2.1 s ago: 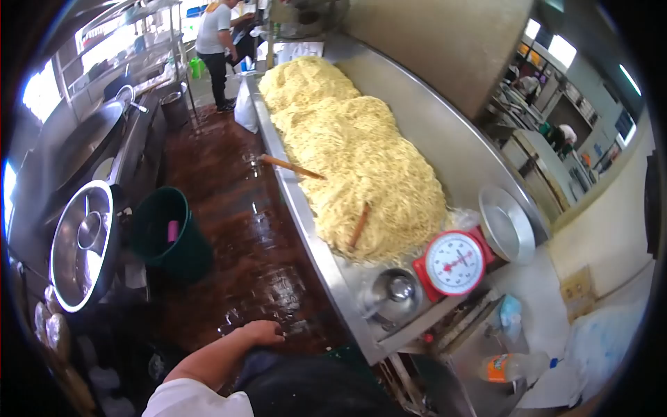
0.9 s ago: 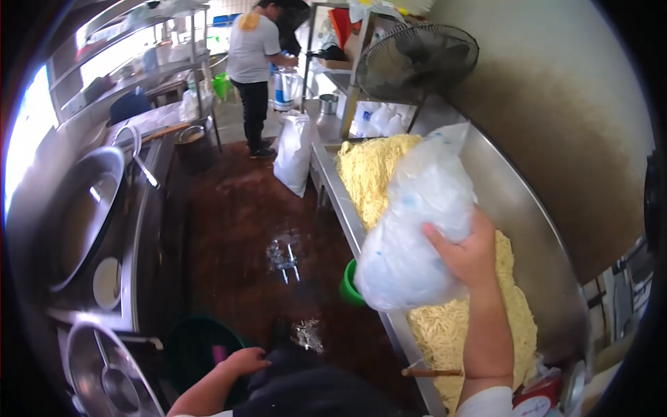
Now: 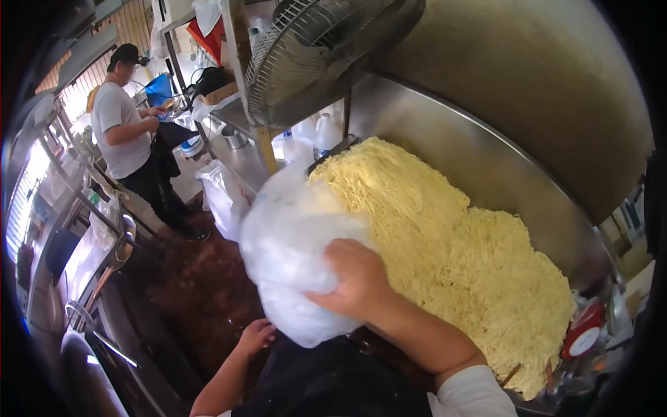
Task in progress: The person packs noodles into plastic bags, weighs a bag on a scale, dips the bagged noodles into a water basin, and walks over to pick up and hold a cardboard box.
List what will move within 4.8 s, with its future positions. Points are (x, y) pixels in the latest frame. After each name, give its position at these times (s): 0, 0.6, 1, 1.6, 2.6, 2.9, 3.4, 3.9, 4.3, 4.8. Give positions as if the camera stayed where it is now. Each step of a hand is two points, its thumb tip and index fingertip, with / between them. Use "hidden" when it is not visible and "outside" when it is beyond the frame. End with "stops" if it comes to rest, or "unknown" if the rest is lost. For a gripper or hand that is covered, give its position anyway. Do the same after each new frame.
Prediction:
bundle of plastic bags: (300, 255) (307, 181) (183, 142) (209, 61) (234, 47) (232, 69) (229, 73) hidden hidden hidden
clear plastic bag: hidden hidden hidden hidden (166, 68) (192, 158) (328, 244) (379, 272) (368, 255) (389, 245)
left hand: (275, 326)/(274, 321) (249, 229)/(254, 196) (184, 186)/(201, 180) (200, 81)/(182, 72) (217, 59)/(210, 54) (210, 53)/(204, 52) (308, 222)/(319, 192) (367, 238)/(376, 226) (350, 206)/(356, 204) (340, 231)/(342, 223)
right hand: (310, 287)/(325, 262) (287, 199)/(305, 182) (169, 143)/(174, 125) (202, 50)/(211, 45) (190, 53)/(193, 55) (222, 136)/(222, 140) (372, 247)/(368, 247) (420, 269)/(411, 263) (416, 265)/(407, 265) (426, 243)/(426, 243)

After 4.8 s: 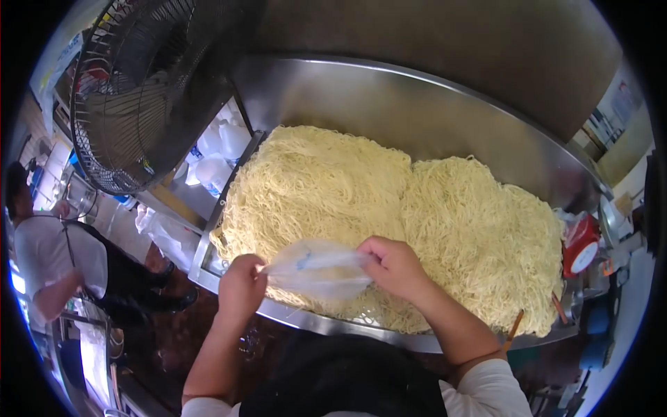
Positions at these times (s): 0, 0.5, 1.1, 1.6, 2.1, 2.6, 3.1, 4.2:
clear plastic bag: (318, 271) (272, 306) (261, 306) (238, 298) (252, 283) (259, 279) (246, 210) (322, 204)
portion of yellow noodles: hidden (298, 176) (351, 92) (323, 131) (328, 227) (408, 60) (378, 178) (314, 200)
left hand: (262, 271)/(260, 262) (219, 286)/(215, 282) (208, 283)/(213, 283) (188, 283)/(194, 280) (197, 256)/(203, 254) (190, 284)/(200, 233) (189, 188)/(203, 178) (341, 279)/(359, 261)
right hand: (360, 258)/(362, 254) (284, 173)/(284, 144) (373, 37)/(376, 13) (306, 111)/(319, 84) (337, 228)/(341, 204) (412, 19)/outside (373, 169)/(371, 137) (300, 200)/(285, 187)

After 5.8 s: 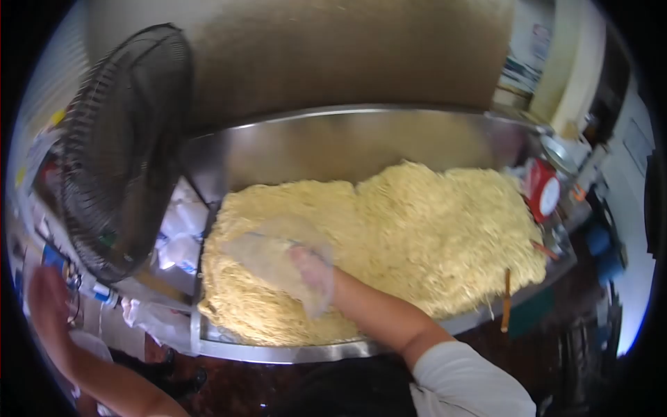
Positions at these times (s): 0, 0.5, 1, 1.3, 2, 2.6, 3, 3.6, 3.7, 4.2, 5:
clear plastic bag: (283, 261) (278, 241) (277, 265) (258, 265) (272, 251) (177, 44) (178, 94) (288, 245) (290, 251) (260, 237) (269, 330)
portion of yellow noodles: (269, 259) (273, 242) (286, 277) (279, 271) (253, 201) (269, 54) (271, 61) (310, 232) (323, 247) (267, 238) (271, 320)
left hand: (75, 268)/(82, 261) (291, 278)/(291, 265) (240, 242)/(244, 236) (293, 281)/(281, 250) (240, 143)/(215, 119) unknown
right hand: (296, 255)/(270, 248) (259, 241)/(258, 234) (319, 277)/(311, 247) (295, 272)/(283, 249) (339, 245)/(334, 222) (339, 198)/(342, 132) (338, 81)/(330, 62) (321, 194)/(311, 194) (333, 215)/(326, 217) (270, 255)/(253, 244) (289, 307)/(285, 294)

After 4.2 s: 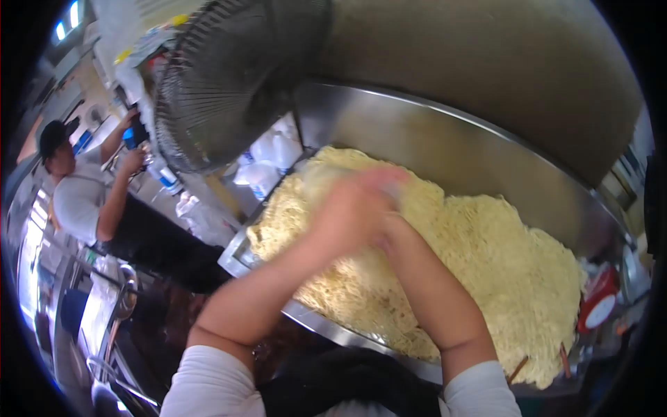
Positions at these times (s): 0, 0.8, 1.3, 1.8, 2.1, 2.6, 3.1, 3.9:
clear plastic bag: (331, 193) (294, 279) (294, 292) (264, 233) (223, 211) (259, 165) (296, 269) (279, 293)
portion of yellow noodles: (339, 198) (302, 272) (291, 248) (250, 175) (238, 147) (297, 114) (292, 235) (294, 266)
left hand: (381, 201)/(401, 186) (279, 269)/(285, 247) (306, 255)/(304, 230) (175, 105)/(200, 75) outside outside (282, 234)/(291, 204) (274, 269)/(270, 260)
right hand: (333, 213)/(323, 197) (324, 270)/(328, 257) (336, 269)/(332, 239) (393, 230)/(393, 221) (406, 225)/(407, 218) (382, 230)/(380, 150) (326, 234)/(322, 216) (381, 233)/(384, 223)

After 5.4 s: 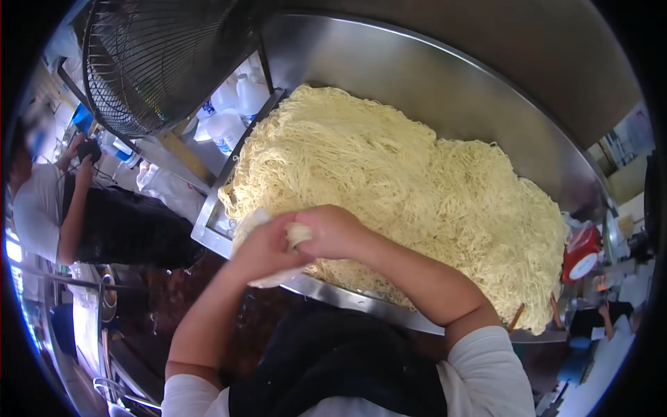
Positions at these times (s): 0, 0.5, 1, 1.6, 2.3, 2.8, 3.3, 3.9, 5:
clear plastic bag: (266, 255) (263, 265) (239, 257) (244, 246) (264, 256) (244, 254) (256, 259) (459, 377) (621, 324)
portion of yellow noodles: (292, 240) (274, 250) (246, 250) (241, 246) (263, 262) (239, 256) (258, 265) (462, 375) (619, 329)
left hand: (289, 238)/(287, 221) (262, 247)/(255, 238) (207, 262)/(203, 237) (201, 208)/(208, 200) (263, 228)/(258, 244) (214, 258)/(207, 243) (208, 269)/(206, 249) (458, 362)/(456, 359) (636, 288)/(634, 286)
right hand: (305, 250)/(305, 230) (420, 194)/(416, 182) (277, 256)/(268, 230) (264, 234)/(258, 218) (293, 229)/(310, 235) (318, 179)/(331, 172) (290, 241)/(287, 227) (469, 384)/(470, 371) (617, 340)/(623, 326)

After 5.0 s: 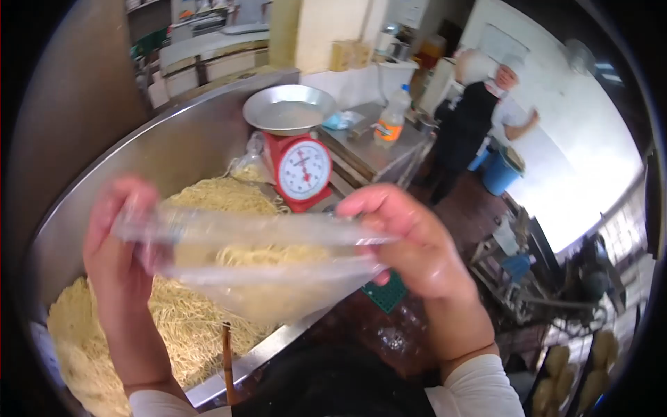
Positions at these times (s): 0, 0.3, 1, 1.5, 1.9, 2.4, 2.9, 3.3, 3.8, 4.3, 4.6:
clear plastic bag: (263, 261) (306, 109) (307, 78) (310, 80) (305, 82) (297, 81) (299, 80) (296, 81) (289, 86) (285, 86) (301, 75)
portion of yellow noodles: (269, 277) (308, 140) (311, 90) (314, 91) (308, 94) (300, 94) (302, 93) (300, 96) (293, 98) (289, 97) (304, 88)
left hand: (134, 195)/(146, 191) (226, 29)/(237, 25) (271, 51)/(270, 52) (278, 54)/(276, 57) (269, 57)/(268, 60) (257, 55)/(253, 62) (264, 56)/(260, 59) (253, 58)/(248, 60) (248, 58)/(244, 61) (278, 54)/(249, 65) (282, 34)/(282, 48)
right hand: (374, 249)/(346, 207) (384, 62)/(363, 47) (335, 46)/(327, 43) (333, 44)/(328, 43) (327, 46)/(323, 43) (371, 74)/(368, 67) (430, 70)/(437, 58) (427, 68)/(435, 58) (424, 61)/(432, 52) (430, 110)/(425, 106) (424, 140)/(418, 134)

